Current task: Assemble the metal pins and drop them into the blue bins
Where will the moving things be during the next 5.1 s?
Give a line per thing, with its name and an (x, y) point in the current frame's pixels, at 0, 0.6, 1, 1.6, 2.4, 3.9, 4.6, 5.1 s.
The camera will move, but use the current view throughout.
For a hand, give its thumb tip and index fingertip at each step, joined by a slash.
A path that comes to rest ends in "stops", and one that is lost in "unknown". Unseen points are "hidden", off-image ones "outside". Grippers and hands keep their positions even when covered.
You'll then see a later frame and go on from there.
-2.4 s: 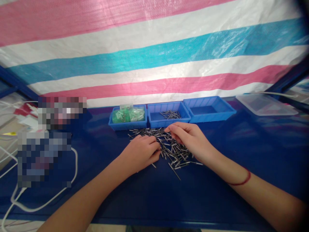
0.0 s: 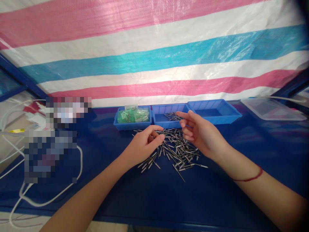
thin metal pin: hidden hidden hidden hidden (168, 142) (167, 132) (167, 132) hidden
left hand: (164, 137)/(164, 131) (160, 139)/(163, 139) (172, 150)/(169, 149) (169, 148)/(166, 147) (166, 150)/(165, 151) (165, 136)/(166, 135) (164, 133)/(166, 136) (164, 141)/(167, 139)
right hand: (188, 111)/(176, 113) (179, 137)/(171, 137) (177, 140)/(172, 142) (175, 140)/(171, 141) (173, 142)/(169, 144) (168, 137)/(166, 141) (172, 135)/(171, 136) (180, 128)/(176, 124)

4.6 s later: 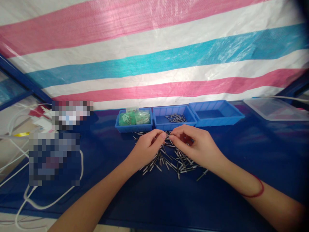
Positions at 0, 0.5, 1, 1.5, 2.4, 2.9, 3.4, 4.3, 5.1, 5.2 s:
thin metal pin: (202, 175) (202, 175) (194, 171) hidden hidden hidden hidden hidden hidden hidden
thin metal pin: hidden hidden hidden hidden (177, 137) (175, 144) (176, 143) (173, 141) hidden hidden
left hand: (165, 135)/(167, 139) (164, 143)/(168, 141) (145, 185)/(147, 175) (165, 165)/(167, 163) (178, 143)/(178, 144) (171, 145)/(175, 148) (175, 147)/(173, 145) (173, 144)/(169, 147) (177, 159)/(177, 158) (181, 159)/(179, 158)
right hand: (173, 138)/(172, 139) (180, 130)/(177, 126) (203, 181)/(192, 173) (194, 157)/(186, 153) (179, 138)/(175, 139) (175, 142)/(172, 145) (177, 142)/(175, 143) (178, 144)/(173, 146) (181, 131)/(178, 133) (181, 131)/(178, 133)

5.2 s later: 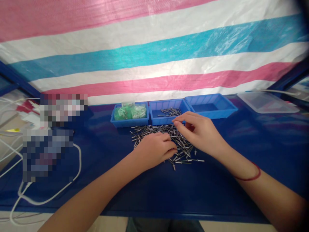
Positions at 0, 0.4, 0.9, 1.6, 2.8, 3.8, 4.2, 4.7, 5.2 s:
left hand: (176, 151)/(174, 151) (182, 149)/(180, 144) (173, 141)/(173, 143) (169, 129)/(168, 132) (170, 135)/(169, 135) (154, 131)/(157, 128) (150, 131)/(150, 130) (144, 133)/(144, 135) (144, 131)/(143, 134)
right hand: (176, 124)/(173, 126) (176, 126)/(173, 130) (177, 128)/(173, 131) (173, 131)/(169, 131) (169, 132)/(168, 132) (186, 107)/(181, 112) (182, 116)/(178, 121) (178, 119)/(176, 124) (175, 123)/(173, 129)

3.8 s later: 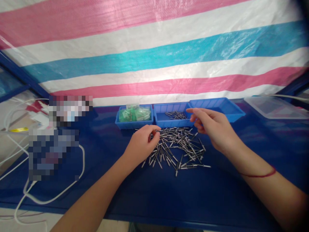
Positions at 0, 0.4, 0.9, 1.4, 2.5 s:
thin metal pin: hidden hidden hidden (148, 133) (165, 135)
left hand: (159, 134)/(161, 131) (154, 133)/(155, 132) (148, 135)/(148, 137) (149, 133)/(147, 137) (161, 135)/(161, 137)
right hand: (193, 110)/(187, 115) (188, 120)/(184, 124) (184, 122)/(181, 127) (181, 126)/(179, 132) (170, 139)/(166, 137)

